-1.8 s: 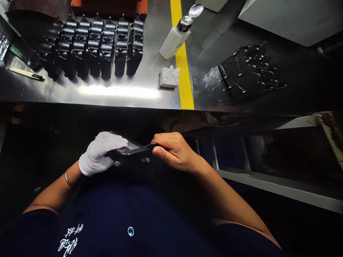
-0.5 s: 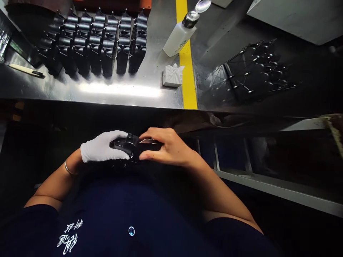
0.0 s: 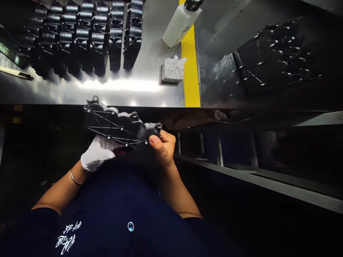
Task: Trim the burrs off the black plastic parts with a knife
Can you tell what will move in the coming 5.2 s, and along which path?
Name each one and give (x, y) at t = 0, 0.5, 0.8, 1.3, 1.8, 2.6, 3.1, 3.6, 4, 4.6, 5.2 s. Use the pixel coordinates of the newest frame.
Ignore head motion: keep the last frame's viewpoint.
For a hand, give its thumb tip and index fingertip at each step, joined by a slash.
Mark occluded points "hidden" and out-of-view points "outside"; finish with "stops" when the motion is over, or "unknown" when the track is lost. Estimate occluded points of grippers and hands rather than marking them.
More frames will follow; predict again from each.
black plastic part: (121, 128) (108, 139) (111, 142) (109, 141) (103, 137) (111, 141) (122, 156) (108, 136) (115, 141) (106, 142) (109, 142)
slim trimming knife: (138, 145) (134, 141) (132, 138) (133, 144) (134, 166) (137, 154) (170, 145) (151, 149) (151, 148) (135, 152) (138, 148)
left hand: (114, 145)/(116, 126) (108, 135)/(113, 132) (111, 136)/(117, 134) (109, 138)/(115, 135) (113, 158)/(115, 131) (116, 143)/(120, 141) (120, 158)/(129, 173) (109, 135)/(113, 129) (115, 141)/(122, 135) (109, 152)/(114, 139) (114, 147)/(118, 141)
right hand: (147, 139)/(147, 144) (138, 137)/(131, 133) (131, 141)/(132, 140) (133, 147)/(131, 147) (132, 175)/(129, 167) (129, 164)/(143, 161) (149, 155)/(145, 129) (136, 150)/(131, 146) (134, 149)/(138, 154) (132, 158)/(132, 152) (126, 160)/(137, 150)

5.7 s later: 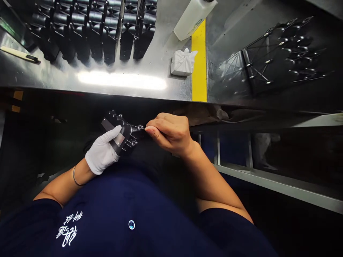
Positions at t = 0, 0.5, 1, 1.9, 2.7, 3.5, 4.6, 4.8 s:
black plastic part: (121, 133) (126, 137) (116, 125) (119, 128) (117, 129) (113, 127) (96, 121) (103, 122)
slim trimming knife: (144, 129) (150, 141) (154, 129) hidden (141, 131) hidden (143, 132) (147, 134)
left hand: (119, 128)/(125, 124) (123, 132)/(131, 131) (110, 123)/(113, 120) (113, 127)/(115, 122) (115, 129)/(121, 123) (121, 131)/(120, 128) (124, 138)/(121, 134) (123, 131)/(120, 127)
right hand: (146, 127)/(148, 132) (150, 142)/(165, 148) (156, 129)/(144, 138) (147, 131)/(137, 134) (142, 136)/(135, 136) (155, 125)/(146, 127) (142, 132)/(139, 138) (155, 122)/(155, 118)

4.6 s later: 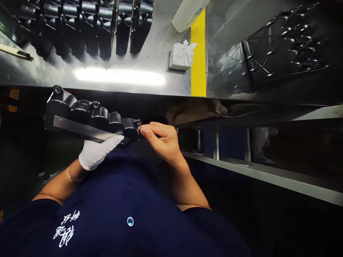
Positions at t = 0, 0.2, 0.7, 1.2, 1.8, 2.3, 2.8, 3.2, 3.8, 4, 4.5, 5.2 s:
black plastic part: (92, 119) (100, 120) (100, 119) (113, 125) (116, 128) (119, 130) (121, 133) (121, 133) (122, 130) (123, 132) (135, 124) (126, 152)
slim trimming knife: (140, 129) (145, 131) (155, 134) (163, 141) (165, 135) (168, 133) (165, 132) (165, 133) (168, 135) (167, 134) (162, 131) (149, 136)
left hand: (121, 136)/(118, 132) (120, 128)/(117, 124) (121, 126)/(120, 128) (125, 132)/(127, 127) (126, 131)/(129, 128) (126, 132)/(130, 131) (128, 134)/(130, 136) (127, 133)/(129, 136) (126, 130)/(128, 134) (125, 132)/(129, 133) (123, 126)/(124, 125) (130, 134)/(126, 144)
right hand: (140, 129)/(137, 136) (153, 119)/(153, 114) (140, 128)/(138, 132) (145, 145)/(150, 151) (141, 141)/(151, 147) (135, 155)/(150, 143) (135, 158)/(153, 146) (135, 155)/(154, 147) (135, 152)/(158, 146) (135, 154)/(136, 138) (131, 140)/(137, 116) (132, 133)/(131, 136)

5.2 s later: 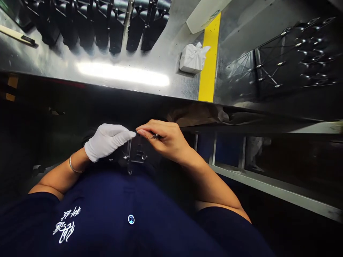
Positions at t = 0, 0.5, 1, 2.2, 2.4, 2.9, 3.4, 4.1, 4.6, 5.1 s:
black plastic part: (131, 151) (131, 146) (131, 145) (131, 145) (132, 150) (130, 147) (129, 142) (129, 138) (131, 140) (125, 134)
slim trimming knife: (155, 136) (143, 135) (142, 138) (143, 141) (145, 149) (145, 147) (142, 147) (147, 137) (146, 141) (161, 128)
left hand: (137, 134)/(131, 143) (132, 126)/(126, 138) (133, 125)/(125, 136) (135, 124)/(125, 136) (137, 129)/(125, 140) (134, 125)/(124, 137) (133, 119)/(115, 135) (129, 114)/(116, 131) (133, 112)/(118, 129) (128, 108)/(127, 125)
right hand: (138, 132)/(136, 135) (143, 134)/(144, 144) (144, 137)/(146, 148) (147, 139)/(147, 149) (147, 148)/(158, 161) (138, 160)/(145, 153) (137, 151)/(148, 151) (138, 145)/(146, 137) (143, 147)/(153, 151) (148, 125)/(144, 124)

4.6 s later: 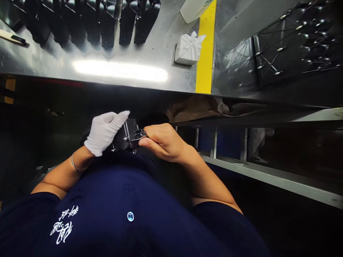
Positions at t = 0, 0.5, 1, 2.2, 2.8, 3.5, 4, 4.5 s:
black plastic part: (128, 136) (123, 131) (123, 131) (127, 134) (125, 122) (122, 113) (126, 133) (131, 135)
slim trimming knife: (143, 136) (157, 122) (159, 125) (143, 134) (148, 131) (166, 123) (164, 119) (155, 132)
left hand: (128, 108)/(115, 126) (124, 104)/(124, 121) (124, 105)/(124, 121) (126, 109)/(116, 126) (112, 102)/(118, 111) (123, 123)/(123, 116) (123, 124)/(121, 127) (131, 135)/(126, 135)
right hand: (139, 142)/(150, 146) (144, 120)/(141, 119) (146, 120)/(142, 120) (143, 137)/(153, 150) (131, 133)/(134, 119) (149, 114)/(139, 115) (144, 135)/(147, 123) (143, 149)/(155, 133)

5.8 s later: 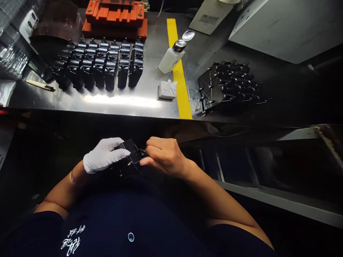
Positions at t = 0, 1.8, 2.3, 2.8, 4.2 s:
black plastic part: (129, 157) (109, 137) (135, 94) (160, 55) (149, 53)
slim trimming knife: (144, 151) (132, 139) (138, 135) hidden hidden
black plastic part: (208, 91) (208, 91) (208, 91) (208, 91) (134, 122)
left hand: (132, 151)/(126, 154) (118, 144)/(112, 135) unknown
right hand: (138, 163)/(152, 161) (134, 141)/(125, 145) (138, 139)/(133, 131) (157, 71)/(163, 73) (157, 106)/(159, 97)

